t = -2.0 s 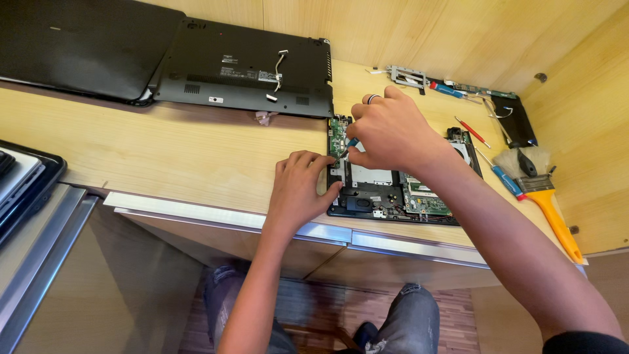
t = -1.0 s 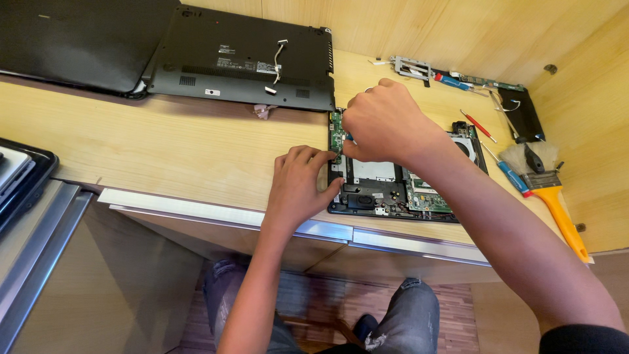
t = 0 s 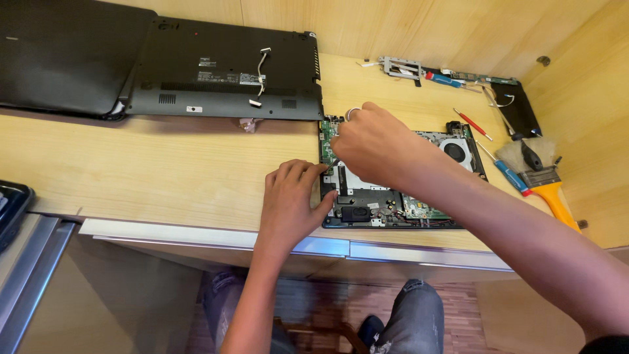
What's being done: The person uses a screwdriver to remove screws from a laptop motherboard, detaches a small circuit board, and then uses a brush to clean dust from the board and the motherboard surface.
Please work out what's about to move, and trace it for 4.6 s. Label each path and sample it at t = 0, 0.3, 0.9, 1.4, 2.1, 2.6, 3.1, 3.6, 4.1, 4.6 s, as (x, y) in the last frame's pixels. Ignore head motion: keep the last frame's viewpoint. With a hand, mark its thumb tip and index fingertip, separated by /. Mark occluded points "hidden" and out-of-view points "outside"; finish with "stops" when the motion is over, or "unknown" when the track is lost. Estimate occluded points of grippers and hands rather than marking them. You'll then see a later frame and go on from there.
left hand: (330, 195)/(325, 170) (332, 195)/(325, 171) (331, 196)/(323, 172) (332, 197)/(322, 173) (332, 197)/(322, 172) (332, 197)/(321, 175) (331, 197)/(322, 175) (328, 193)/(321, 173) (316, 178)/(321, 173) (322, 176)/(322, 171)
right hand: (353, 150)/(358, 153) (349, 149)/(351, 155) (334, 149)/(335, 148) (336, 154)/(343, 152) (331, 157)/(342, 142) (331, 160)/(336, 142) (337, 154)/(338, 140) (324, 161)/(339, 144) (333, 151)/(333, 141) (325, 150)/(332, 141)

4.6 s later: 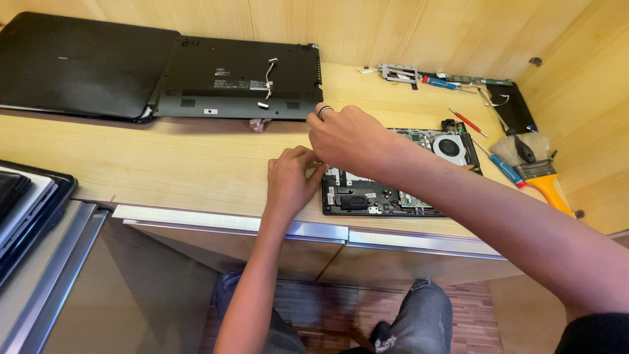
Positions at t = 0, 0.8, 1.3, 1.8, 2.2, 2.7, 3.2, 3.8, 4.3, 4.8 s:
small blue screwdriver with red cap: hidden (394, 133) (370, 122) (352, 116) (352, 113) (344, 118) hidden hidden hidden hidden
left hand: (323, 168)/(323, 164) (295, 157)/(291, 156) (294, 153)/(292, 147) (335, 164)/(330, 139) (333, 164)/(331, 139) (332, 163)/(331, 139) (333, 163)/(330, 138) (333, 163)/(324, 134) (333, 156)/(331, 134) (335, 157)/(330, 134)
right hand: (325, 144)/(332, 136) (394, 141)/(398, 129) (374, 125)/(379, 119) (354, 119)/(367, 114) (350, 120)/(367, 113) (346, 123)/(358, 117) (336, 117)/(353, 111) (344, 122)/(344, 114) (338, 120)/(349, 114) (353, 118)/(342, 117)

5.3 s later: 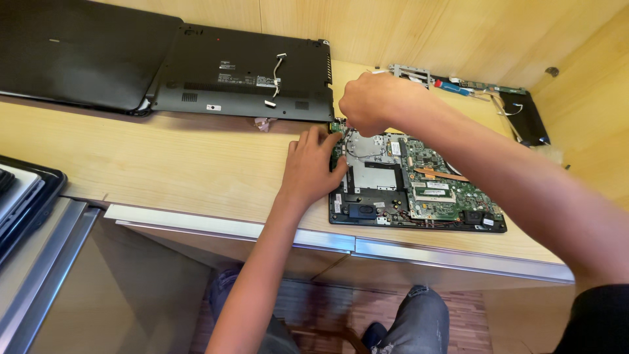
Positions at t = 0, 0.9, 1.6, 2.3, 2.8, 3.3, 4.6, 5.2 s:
small blue screwdriver with red cap: hidden hidden (352, 125) (401, 118) (404, 124) stops
long black-handled screwdriver: (532, 156) (532, 156) (532, 156) (532, 156) (538, 152) (551, 145) (406, 91) (397, 84)
right hand: (349, 122)/(365, 117) (353, 119)/(370, 109) (355, 114)/(374, 112) (426, 119)/(424, 103) (533, 162)/(547, 150) (551, 153)/(565, 144) (416, 74)/(428, 77) (406, 68)/(413, 70)

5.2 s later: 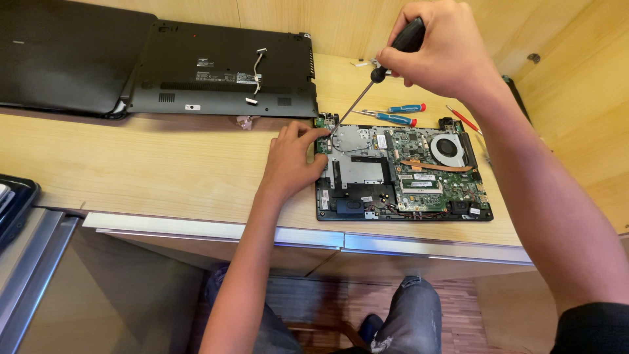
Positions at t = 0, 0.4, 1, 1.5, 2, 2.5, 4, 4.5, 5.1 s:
long black-handled screwdriver: (378, 75) (376, 71) (362, 70) (360, 69) (354, 79) (360, 76) (353, 77) (353, 90) (352, 84)
right hand: (386, 58)/(394, 59) (386, 53)/(393, 55) (358, 24)/(411, 54) (363, 46)/(392, 40) (361, 82)/(364, 52) (360, 69)/(388, 58) (377, 55)/(359, 65) (349, 84)/(383, 59) (375, 55)/(364, 57)

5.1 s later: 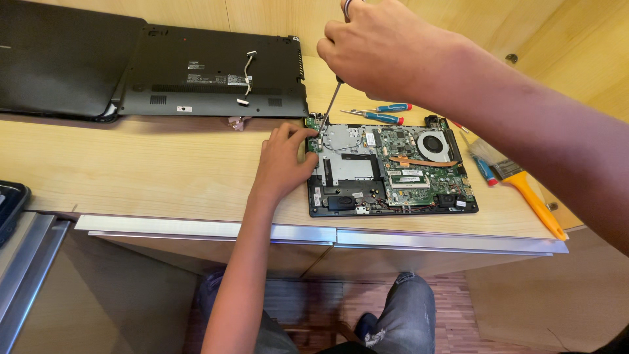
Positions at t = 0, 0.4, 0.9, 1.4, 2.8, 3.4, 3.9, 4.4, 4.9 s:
long black-handled screwdriver: (339, 83) (340, 85) (341, 86) (341, 89) (470, 116) (451, 169) stops
left hand: (311, 155)/(316, 134) (311, 154)/(315, 135) (312, 155)/(316, 135) (312, 155)/(316, 134) (298, 128)/(309, 136) (309, 130)/(317, 130) (314, 129)/(316, 123) (319, 125)/(315, 123) (260, 153)/(257, 155)
right hand: (360, 55)/(350, 57) (340, 90)/(346, 51) (357, 52)/(362, 65) (361, 70)/(348, 62) (508, 107)/(489, 106) (459, 179)/(462, 167) (456, 179)/(463, 170) stops

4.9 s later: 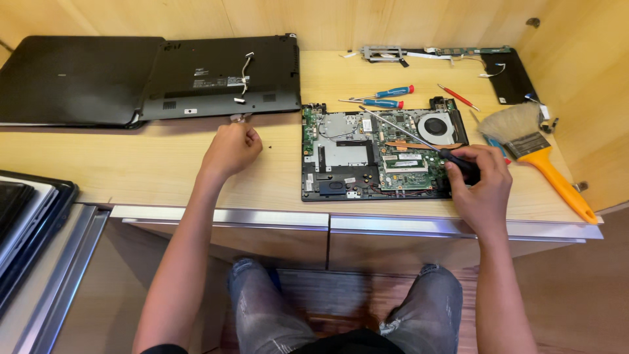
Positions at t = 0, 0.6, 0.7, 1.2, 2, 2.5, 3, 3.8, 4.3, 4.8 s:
long black-handled screwdriver: (443, 153) (442, 153) (443, 154) (439, 154) (438, 154) (394, 99) (350, 64) (318, 52) (317, 52) (310, 60)
left hand: (256, 147)/(255, 149) (270, 148)/(270, 150) (263, 148)/(267, 150) (222, 148)/(225, 151) (304, 138)/(304, 122) stops
right hand: (450, 163)/(456, 153) (450, 164)/(456, 155) (451, 164)/(456, 155) (448, 163)/(452, 154) (444, 164)/(449, 155) (409, 98)/(405, 95) (356, 52)/(363, 57) (327, 44)/(345, 45) (317, 48)/(329, 43) (305, 41)/(336, 41)

